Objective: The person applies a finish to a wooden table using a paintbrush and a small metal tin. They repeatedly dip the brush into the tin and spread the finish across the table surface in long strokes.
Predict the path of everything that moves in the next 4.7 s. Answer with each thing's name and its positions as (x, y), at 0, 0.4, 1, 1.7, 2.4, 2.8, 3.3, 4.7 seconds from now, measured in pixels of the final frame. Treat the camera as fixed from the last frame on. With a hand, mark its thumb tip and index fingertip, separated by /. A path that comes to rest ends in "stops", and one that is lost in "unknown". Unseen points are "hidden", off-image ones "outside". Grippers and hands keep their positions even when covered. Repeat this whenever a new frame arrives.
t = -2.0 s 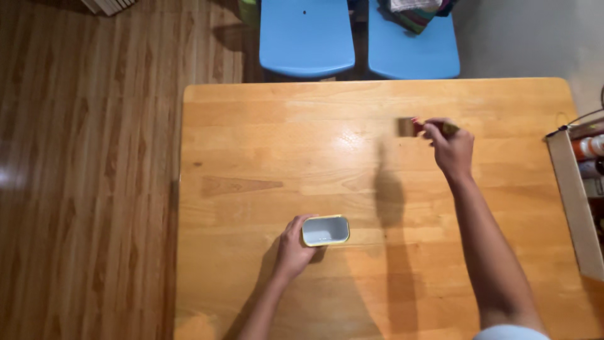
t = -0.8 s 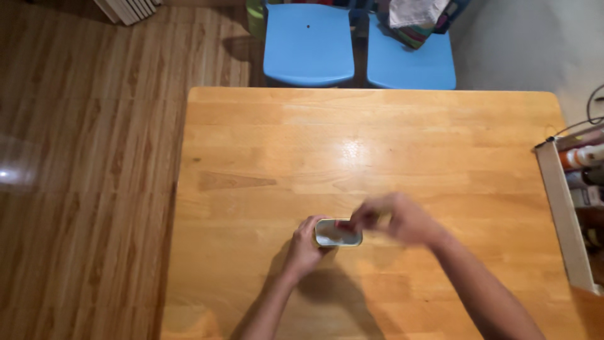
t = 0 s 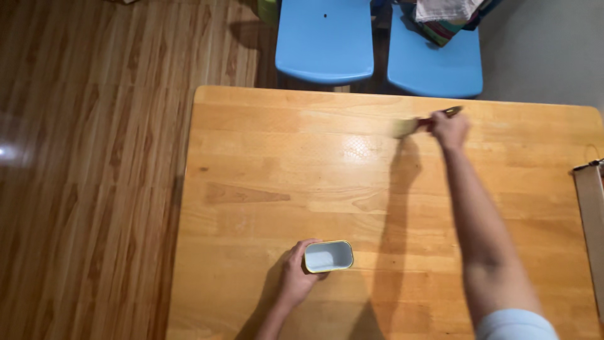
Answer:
small rectangular metal tin: (328, 257) (333, 254) (331, 251) (335, 251) (339, 252) (345, 257) (374, 264) (438, 285)
red-handled paintbrush: (426, 122) (343, 114) (434, 94) (369, 94) (326, 102) (452, 129) (398, 280) (449, 126)
left hand: (328, 271)/(318, 243) (333, 268)/(323, 240) (329, 266)/(321, 236) (332, 266)/(326, 237) (339, 265)/(329, 237) (344, 268)/(333, 241) (373, 278)/(370, 248) (435, 297)/(425, 266)
right hand: (432, 112)/(430, 119) (347, 105)/(346, 108) (427, 87)/(428, 87) (373, 89)/(371, 94) (336, 94)/(332, 97) (450, 125)/(447, 129) (407, 292)/(402, 281) (460, 118)/(454, 119)

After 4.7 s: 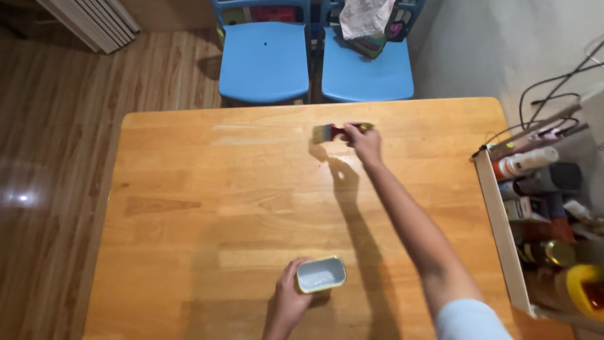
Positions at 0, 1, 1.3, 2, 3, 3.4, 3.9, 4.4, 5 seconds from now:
small rectangular metal tin: (321, 275) (316, 261) (317, 263) (322, 263) (315, 265) (320, 258) (330, 260) (330, 259) (323, 267)
red-handled paintbrush: (342, 131) (322, 99) (397, 109) (318, 112) (344, 126) (404, 143) (338, 262) (348, 271) (360, 176)
left hand: (317, 286)/(310, 258) (318, 275)/(307, 244) (320, 277)/(308, 246) (323, 278)/(313, 249) (315, 278)/(305, 248) (314, 270)/(307, 243) (332, 273)/(323, 244) (328, 274)/(318, 245) (321, 279)/(313, 252)
right hand: (348, 123)/(346, 125) (330, 91)/(327, 97) (400, 102)/(400, 106) (325, 104)/(324, 108) (351, 118)/(349, 123) (411, 142)/(408, 141) (343, 274)/(339, 263) (356, 288)/(349, 277) (370, 172)/(366, 172)

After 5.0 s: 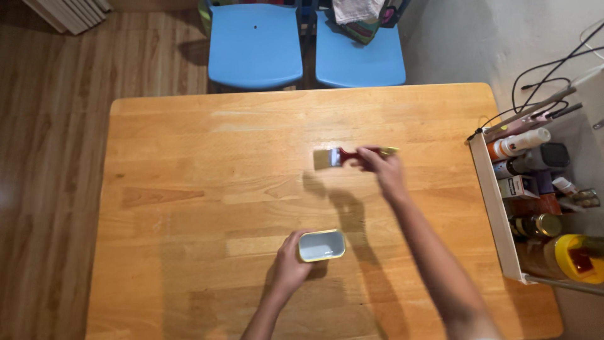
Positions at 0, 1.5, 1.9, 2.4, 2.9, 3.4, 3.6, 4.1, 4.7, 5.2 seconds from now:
small rectangular metal tin: (322, 246) (311, 258) (313, 262) (310, 265) (310, 264) (316, 257) (319, 259) (321, 265) (295, 283) (279, 283)
red-handled paintbrush: (353, 156) (418, 159) (305, 167) (413, 172) (321, 185) (331, 260) (337, 261) (339, 278) (391, 203) (316, 216)
left hand: (321, 257)/(311, 232) (312, 270)/(301, 242) (314, 274)/(303, 248) (310, 279)/(300, 251) (309, 276)/(298, 250) (317, 272)/(309, 245) (318, 272)/(310, 245) (316, 280)/(312, 252) (296, 297)/(288, 269) (281, 299)/(274, 270)
right hand: (363, 151)/(359, 152) (411, 156)/(411, 157) (308, 167)/(308, 167) (407, 169)/(409, 169) (328, 181)/(324, 180) (336, 270)/(332, 264) (344, 277)/(334, 269) (351, 283)/(347, 278) (395, 197)/(392, 197) (317, 218)/(317, 215)

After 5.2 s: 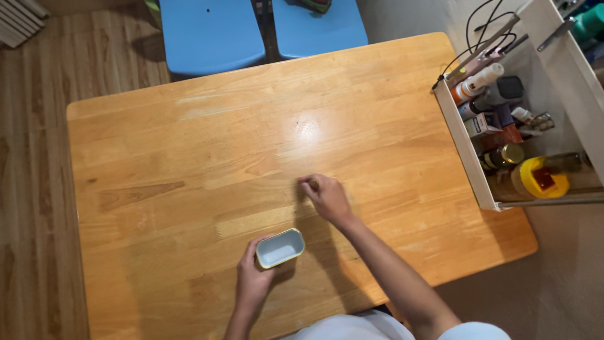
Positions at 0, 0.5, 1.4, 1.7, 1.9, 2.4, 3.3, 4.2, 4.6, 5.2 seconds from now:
small rectangular metal tin: (280, 248) (276, 250) (301, 251) (330, 250) (333, 257) (339, 276) (303, 307) (254, 277) (256, 272) (300, 281)
red-handled paintbrush: (307, 183) (409, 172) (421, 188) (362, 258) (349, 264) (356, 299) (414, 207) (408, 228) (301, 275) (385, 282)
left hand: (285, 263)/(274, 237) (278, 265)/(269, 239) (303, 266)/(296, 240) (330, 263)/(320, 238) (336, 269)/(326, 244) (338, 287)/(328, 261) (305, 320)/(292, 296) (257, 294)/(244, 268) (261, 287)/(247, 262) (295, 295)/(291, 267)
right hand: (309, 184)/(308, 182) (403, 172)/(401, 170) (418, 190)/(418, 186) (375, 267)/(367, 259) (354, 275)/(349, 268) (368, 308)/(363, 300) (408, 206)/(407, 205) (402, 234)/(403, 226) (306, 275)/(304, 270) (395, 291)/(388, 279)

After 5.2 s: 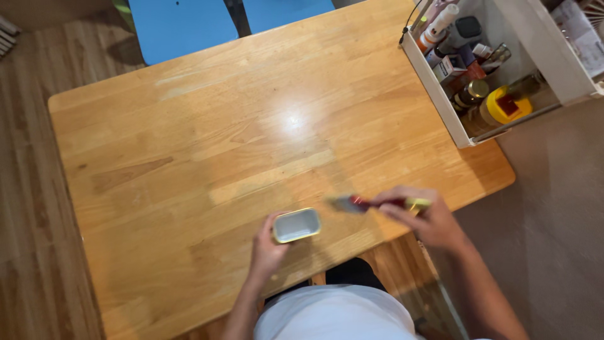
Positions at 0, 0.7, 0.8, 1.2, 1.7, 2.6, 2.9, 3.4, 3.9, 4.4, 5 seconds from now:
small rectangular metal tin: (296, 226) (318, 223) (319, 223) (295, 221) (279, 219) (271, 219) (262, 214) (243, 222) (250, 219) (260, 218) (268, 218)
red-handled paintbrush: (374, 203) (340, 224) (329, 237) (383, 199) (417, 191) (414, 221) (308, 282) (404, 216) (288, 263) (381, 241) (427, 230)
left hand: (293, 239)/(287, 214) (315, 237)/(307, 212) (316, 237)/(310, 211) (294, 233)/(286, 210) (279, 233)/(270, 208) (274, 232)/(262, 207) (267, 230)/(253, 204) (249, 235)/(234, 210) (254, 235)/(239, 207) (265, 232)/(252, 205) (271, 233)/(262, 206)
right hand: (383, 209)/(376, 201) (345, 234)/(336, 226) (340, 247)/(331, 238) (391, 196)/(385, 196) (415, 194)/(412, 192) (407, 230)/(404, 225) (313, 294)/(310, 284) (395, 224)/(394, 218) (293, 265)/(288, 260) (376, 249)/(375, 244) (424, 231)/(424, 226)

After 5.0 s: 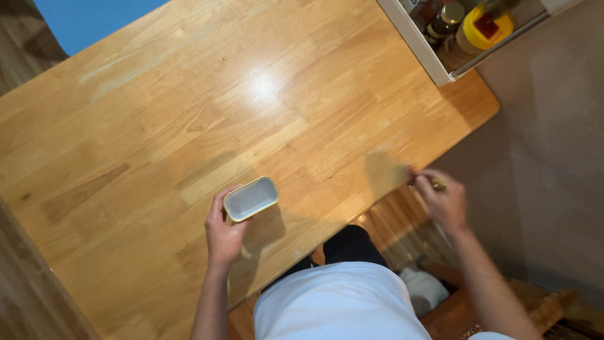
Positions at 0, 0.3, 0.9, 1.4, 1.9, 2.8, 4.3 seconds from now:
small rectangular metal tin: (250, 199) (251, 195) (245, 198) (263, 190) (300, 177) (379, 172) (321, 183)
red-handled paintbrush: (417, 177) (332, 215) (392, 161) (296, 233) (404, 172) (412, 164) (414, 173)
left hand: (257, 214)/(240, 187) (257, 210)/(239, 183) (251, 213)/(233, 186) (267, 204)/(251, 178) (300, 191)/(290, 164) (372, 184)/(371, 156) (319, 195)/(313, 169)
right hand: (414, 179)/(413, 173) (334, 230)/(330, 224) (386, 168)/(385, 161) (298, 233)/(293, 230) (403, 186)/(399, 177) (414, 181)/(409, 169) (413, 186)/(409, 176)

